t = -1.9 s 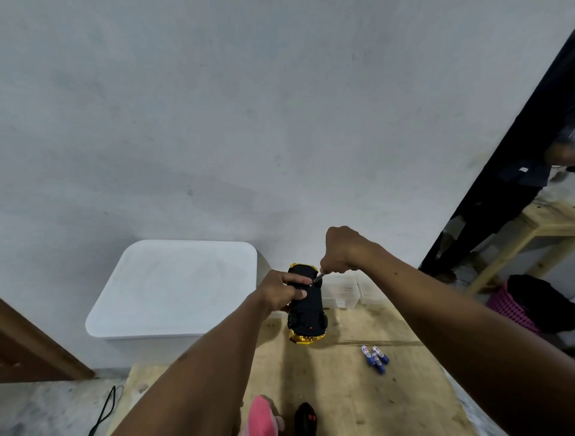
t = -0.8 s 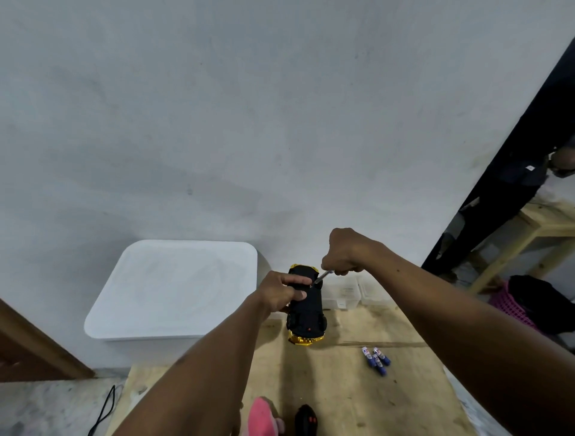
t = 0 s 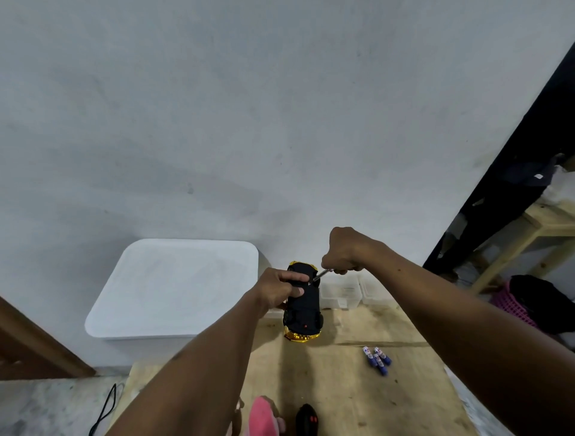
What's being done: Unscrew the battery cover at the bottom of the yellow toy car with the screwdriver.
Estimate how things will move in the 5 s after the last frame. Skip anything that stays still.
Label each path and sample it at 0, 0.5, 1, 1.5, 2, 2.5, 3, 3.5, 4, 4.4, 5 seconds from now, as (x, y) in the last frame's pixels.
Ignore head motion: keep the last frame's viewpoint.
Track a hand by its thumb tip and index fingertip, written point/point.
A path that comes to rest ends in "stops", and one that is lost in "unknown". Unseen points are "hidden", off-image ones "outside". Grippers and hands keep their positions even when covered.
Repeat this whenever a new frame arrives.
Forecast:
clear-handled screwdriver: (323, 273) (322, 274) (319, 276) (320, 274) (320, 275) (323, 273) (321, 273) (323, 271) (325, 276) (325, 277) (358, 338)
right hand: (333, 263)/(337, 269) (332, 265)/(335, 262) (330, 271)/(336, 265) (323, 275)/(333, 263) (322, 269)/(331, 265) (334, 260)/(337, 262) (326, 274)/(333, 263) (329, 262)/(334, 263) (335, 265)/(337, 264) (332, 269)/(335, 266) (347, 328)/(358, 332)

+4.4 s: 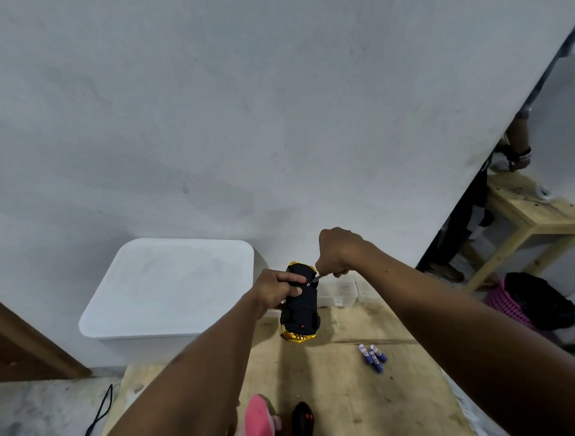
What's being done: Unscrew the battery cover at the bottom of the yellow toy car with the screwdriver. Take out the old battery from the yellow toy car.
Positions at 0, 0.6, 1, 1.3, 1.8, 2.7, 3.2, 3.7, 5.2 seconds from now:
yellow toy car with black underside: (300, 303) (304, 311) (305, 332) (305, 331) (308, 322) (308, 323) (299, 322) (293, 330) (318, 299)
clear-handled screwdriver: (319, 275) (353, 335) (342, 382) (342, 373) stops
black battery cover: (301, 299) (301, 299) (301, 299) (301, 299) (301, 299) (309, 314) (332, 328) (321, 361) (322, 361)
left hand: (299, 293)/(306, 281) (301, 298)/(306, 286) (303, 319)/(307, 300) (304, 317)/(309, 295) (292, 303)/(309, 288) (293, 303)/(307, 288) (284, 306)/(298, 290) (279, 314)/(294, 299) (307, 296)/(310, 274)
right hand: (327, 268)/(329, 264) (342, 326)/(353, 330) (333, 368)/(344, 366) (323, 299)/(321, 291) (305, 306)/(300, 298) (309, 300)/(302, 297) (337, 315)/(328, 316) (320, 342)/(315, 339) (329, 288)/(321, 286)

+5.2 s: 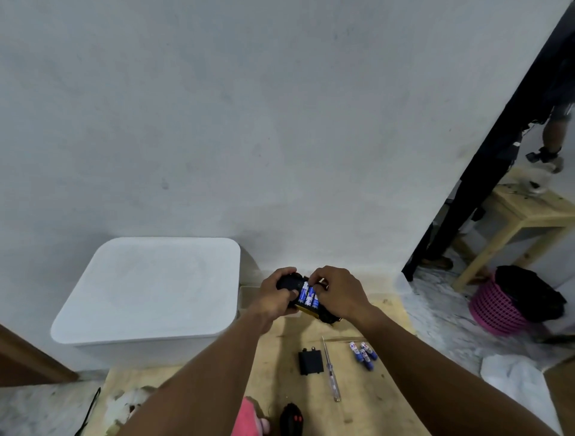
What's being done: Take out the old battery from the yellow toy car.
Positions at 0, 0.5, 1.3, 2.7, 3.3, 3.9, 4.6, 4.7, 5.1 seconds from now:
yellow toy car with black underside: (306, 298) (310, 301) (307, 295) (308, 297) (309, 299) (302, 290) (309, 285) (309, 284) (309, 293)
blue and white AA battery: (304, 292) (304, 292) (304, 292) (301, 279) hidden hidden hidden hidden hidden
left hand: (294, 294)/(298, 271) (299, 293)/(292, 265) (289, 282)/(291, 263) (287, 284)/(294, 265) (291, 284)/(293, 261) (284, 284)/(287, 253) (304, 294)/(294, 256) (303, 294)/(296, 253) (294, 276)/(290, 249)
right hand: (317, 285)/(309, 284) (304, 294)/(307, 265) (311, 284)/(309, 279) (297, 286)/(298, 277) (308, 290)/(309, 277) (310, 287)/(309, 277) (313, 274)/(327, 271) (314, 272)/(327, 270) (315, 279)/(314, 279)

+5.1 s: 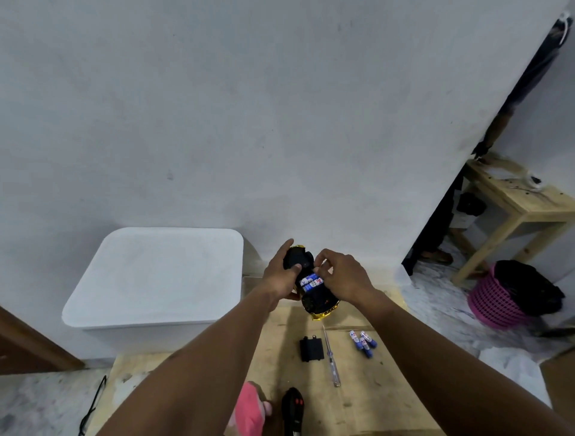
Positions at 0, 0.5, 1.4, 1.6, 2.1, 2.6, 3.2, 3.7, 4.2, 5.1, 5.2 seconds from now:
yellow toy car with black underside: (311, 282) (305, 279) (306, 288) (309, 281) (306, 288) (303, 301) (299, 296) (303, 288) (302, 290) (307, 272) (308, 267)
left hand: (296, 266)/(293, 240) (295, 265)/(294, 244) (298, 268)/(293, 250) (304, 278)/(297, 248) (299, 289)/(313, 269) (297, 300)/(313, 277) (301, 299)/(304, 275) (304, 289)/(306, 270) (303, 290)/(306, 273) (298, 276)/(292, 271) (299, 271)/(292, 265)
right hand: (317, 269)/(316, 268) (314, 271)/(312, 267) (300, 283)/(315, 272) (314, 270)/(323, 266) (310, 284)/(306, 279) (316, 299)/(304, 282) (313, 311)/(303, 278) (311, 308)/(311, 274) (304, 304)/(313, 277) (321, 251)/(331, 252) (324, 248)/(345, 247)

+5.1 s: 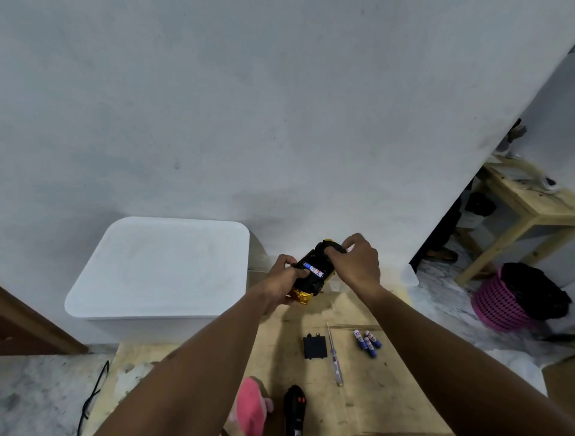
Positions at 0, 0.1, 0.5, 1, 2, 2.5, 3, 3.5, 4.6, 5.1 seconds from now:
yellow toy car with black underside: (314, 270) (316, 264) (316, 272) (303, 267) (301, 266) (307, 273) (306, 280) (307, 282) (301, 288) (296, 302)
blue and white AA battery: (314, 270) (314, 270) (314, 270) (314, 268) (311, 269) (317, 272) (345, 264) (346, 273) hidden hidden
left hand: (305, 273)/(299, 267) (306, 268)/(299, 262) (307, 276)/(300, 243) (295, 268)/(291, 233) (294, 264)/(280, 229) (300, 266)/(287, 232) (296, 271)/(278, 245) (302, 269)/(294, 252) (298, 270)/(291, 263) (296, 283)/(288, 276)
right hand: (330, 248)/(340, 250) (333, 245)/(355, 245) (324, 246)/(322, 242) (304, 273)/(317, 266) (305, 266)/(317, 262) (310, 279)/(306, 268) (330, 237)/(339, 251) (324, 239)/(335, 258) (316, 277)/(320, 285) (323, 299)/(328, 303)

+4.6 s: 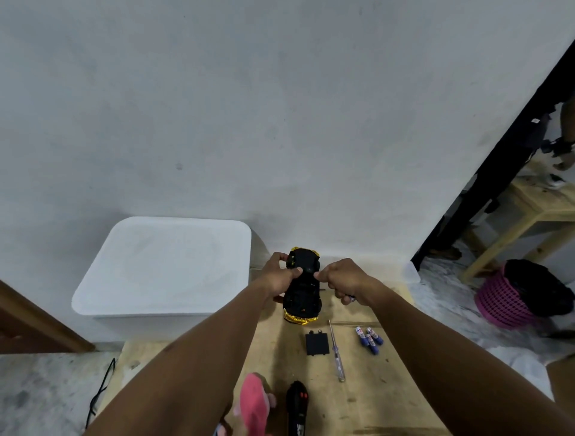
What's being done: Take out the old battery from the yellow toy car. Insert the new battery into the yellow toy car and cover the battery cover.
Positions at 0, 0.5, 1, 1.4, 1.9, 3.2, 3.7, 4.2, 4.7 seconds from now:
yellow toy car with black underside: (302, 286) (297, 300) (295, 323) (287, 334) (286, 334) (286, 307) (286, 307) hidden hidden
clear plastic lidded box: (391, 272) (391, 272) (391, 272) (391, 272) (391, 272) (391, 272) (391, 272) (391, 272) (376, 270)
left hand: (299, 268)/(293, 261) (297, 281)/(289, 274) (290, 306)/(284, 298) (282, 317)/(277, 309) (281, 321)/(277, 310) (378, 279)/(376, 260) (368, 279)/(378, 257) (383, 263)/(380, 256) (380, 251)/(381, 249)
right hand: (316, 275)/(321, 282) (324, 296)/(329, 300) (324, 318)/(328, 318) (318, 336)/(322, 325) (319, 335)/(322, 330) (398, 284)/(403, 264) (405, 280)/(397, 262) (402, 275)/(407, 257) (376, 270)/(375, 270)

